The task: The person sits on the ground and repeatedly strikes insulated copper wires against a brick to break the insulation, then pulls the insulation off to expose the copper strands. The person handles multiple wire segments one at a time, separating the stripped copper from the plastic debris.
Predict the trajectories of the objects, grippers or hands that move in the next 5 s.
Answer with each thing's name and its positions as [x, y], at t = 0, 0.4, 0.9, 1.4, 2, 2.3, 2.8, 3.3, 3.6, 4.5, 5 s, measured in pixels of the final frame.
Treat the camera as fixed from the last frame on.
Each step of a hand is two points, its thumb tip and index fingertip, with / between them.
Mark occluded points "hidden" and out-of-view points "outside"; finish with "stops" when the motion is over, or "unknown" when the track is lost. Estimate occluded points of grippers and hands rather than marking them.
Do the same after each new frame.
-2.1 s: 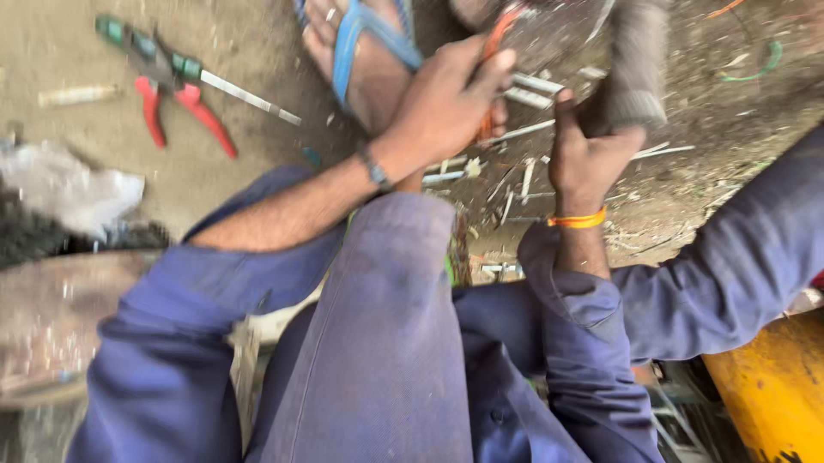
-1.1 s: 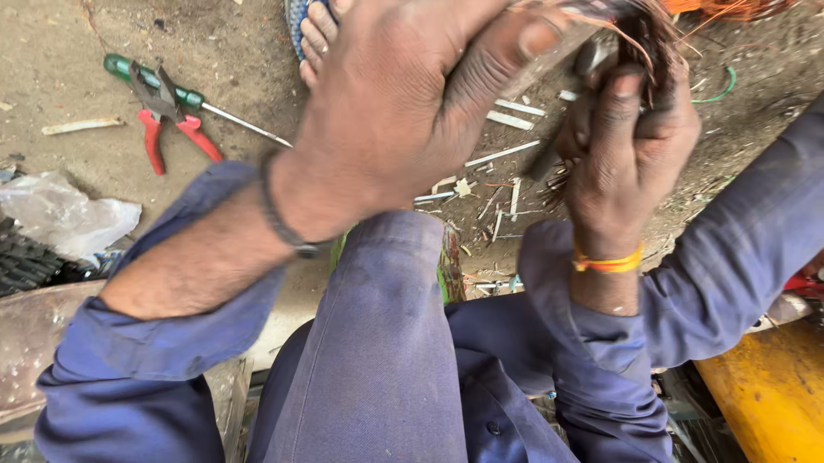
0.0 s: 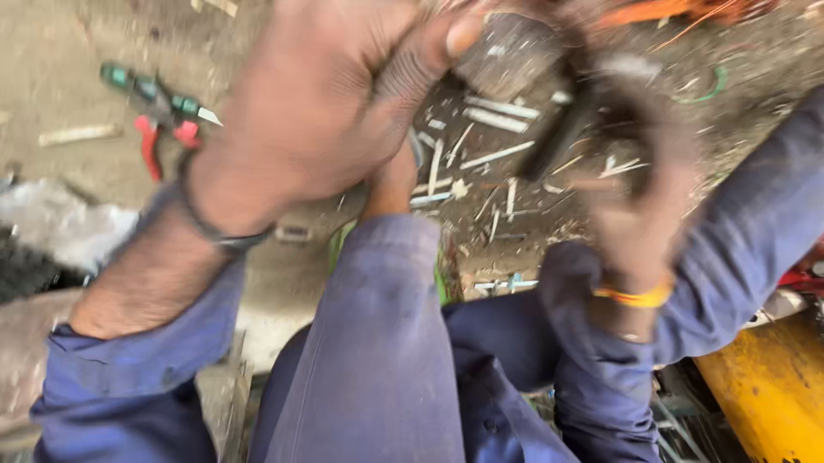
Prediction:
dark copper wire bundle: [566, 26] [556, 64] [596, 127] [535, 61] [594, 66] [664, 65] hidden hidden hidden hidden hidden
left hand: [445, 37]/[407, 86] [467, 31]/[431, 62] [535, 138]/[481, 129] [391, 1]/[388, 3] outside/[385, 18] outside/[388, 16] [417, 8]/[383, 38] [422, 14]/[390, 41] [424, 10]/[385, 36] [475, 36]/[437, 51] [616, 123]/[592, 78]
right hand: [595, 170]/[629, 124] [754, 194]/[733, 160] [574, 187]/[629, 140] [565, 102]/[551, 123] [592, 116]/[564, 144] [663, 137]/[614, 150] outside outside outside outside outside

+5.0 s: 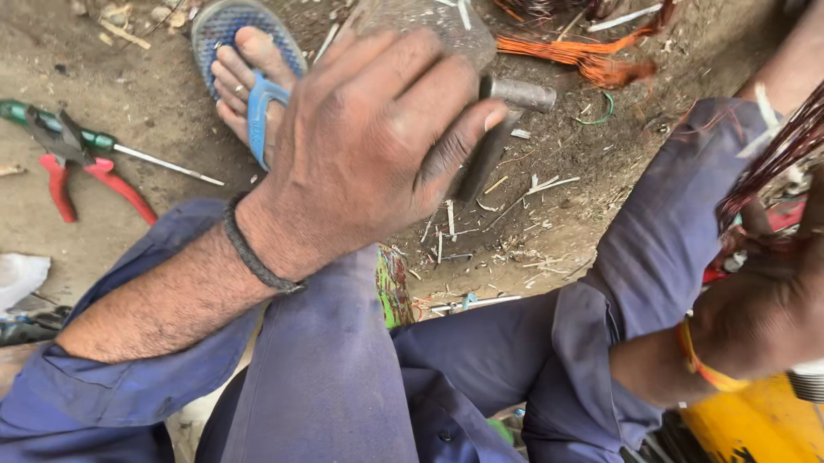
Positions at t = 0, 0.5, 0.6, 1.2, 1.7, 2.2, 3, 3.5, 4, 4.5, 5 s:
copper wire bundle with white insulation: [779, 154] [727, 257] [693, 210] [670, 128] [567, 87] [566, 111] [557, 112] [549, 128] [432, 151] [424, 56] [349, 63]
left hand: [501, 122]/[474, 85] [620, 233]/[652, 206] [653, 237]/[665, 189] [568, 113]/[582, 141] [518, 77]/[535, 136] [494, 156]/[502, 174] [479, 66]/[456, 133] [452, 179]/[457, 192] [506, 262]/[458, 223] [392, 38]/[374, 99] [369, 81]/[369, 83]
right hand: outside/[818, 177] [797, 289]/[812, 219] [811, 329]/[812, 253] [636, 253]/[588, 277] [557, 215]/[575, 174] [562, 173]/[545, 189] [524, 215]/[518, 194] [626, 201]/[569, 215] [713, 136]/[686, 131] [543, 111]/[528, 77] [502, 173]/[485, 157]

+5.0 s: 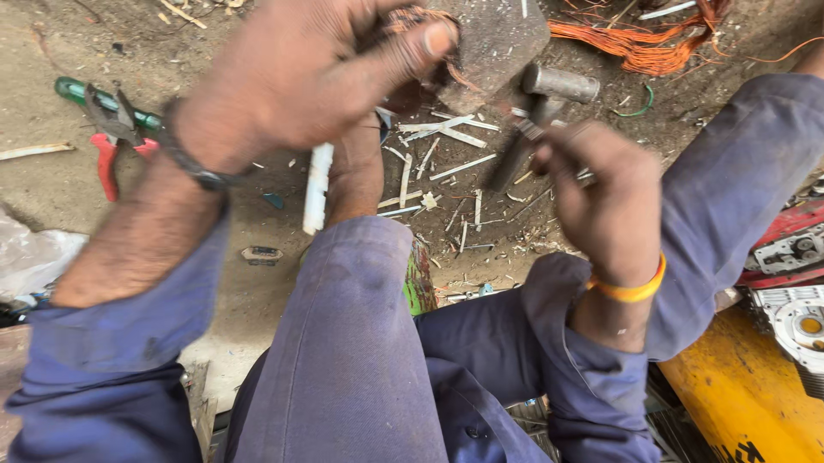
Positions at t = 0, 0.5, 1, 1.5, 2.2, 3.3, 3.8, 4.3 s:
metal hammer: [541, 109] [541, 109] [541, 109] [563, 103] [590, 127] [563, 128] [487, 101] [546, 102]
copper wire bundle with white insulation: [418, 32] [396, 28] [377, 24] [358, 42] [363, 28] [369, 33] [369, 42] [374, 32]
left hand: [440, 49]/[431, 55] [431, 55]/[406, 53] [418, 76]/[376, 76] [392, 83]/[361, 80] [395, 61]/[363, 68] [397, 64]/[367, 66] [404, 66]/[369, 66] [400, 53]/[364, 56]
right hand: [551, 157]/[534, 141] [618, 169]/[619, 160] [561, 144]/[592, 116] [532, 125]/[566, 128] [503, 139]/[511, 156] [484, 127]/[492, 143] [472, 130]/[487, 137] [494, 128]/[506, 146]

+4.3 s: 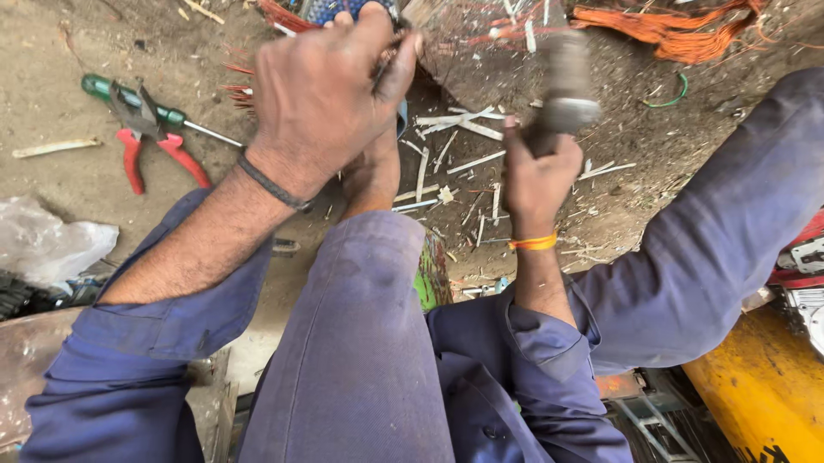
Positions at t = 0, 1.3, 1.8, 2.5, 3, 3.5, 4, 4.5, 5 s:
metal hammer: [563, 96] [576, 69] stops
copper wire bundle with white insulation: [380, 26] [537, 218] [562, 159] [634, 172] [502, 158] [542, 74] [492, 31] [603, 138] [603, 166]
left hand: [408, 47]/[370, 50] [526, 215]/[492, 190] [480, 149]/[449, 96] [522, 143]/[530, 101] [476, 84]/[475, 45] [496, 89]/[483, 41] [526, 66]/[508, 108] [555, 212]/[520, 195] [557, 210]/[517, 151]
right hand: [508, 122]/[520, 141] [584, 194]/[526, 107] [583, 198]/[564, 201] [677, 207]/[618, 229] [490, 195]/[518, 203] [498, 137]/[504, 129] [417, 167]/[434, 118] [744, 196]/[624, 73] [785, 178]/[707, 149]

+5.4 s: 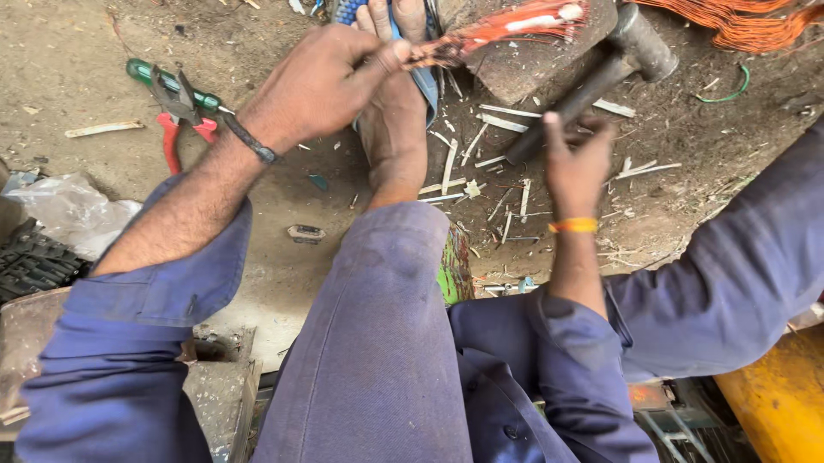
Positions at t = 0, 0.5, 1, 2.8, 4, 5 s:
metal hammer: [614, 68] [751, 148] [593, 82] [582, 53] stops
copper wire bundle with white insulation: [463, 41] [477, 39] [474, 33] hidden [581, 42] hidden
right hand: [549, 116]/[583, 118] [603, 158]/[597, 176] [519, 142]/[530, 165] [544, 129]/[589, 117] [592, 133]/[616, 91] outside

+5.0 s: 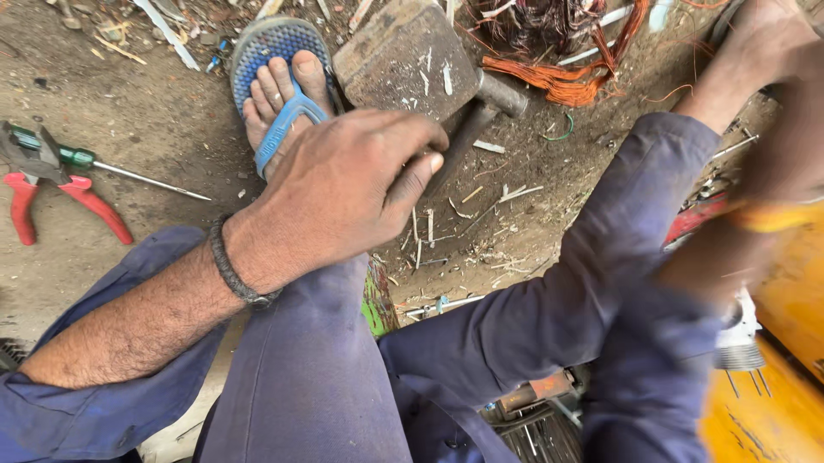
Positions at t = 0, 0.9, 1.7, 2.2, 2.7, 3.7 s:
reddish copper wire bundle: hidden hidden [548, 132] [466, 145] [376, 57] [380, 63]
left hand: [435, 166]/[431, 153] [421, 156]/[410, 133] [478, 182]/[484, 180] [463, 166]/[440, 181] [307, 61]/[297, 85] [313, 68]/[301, 95]

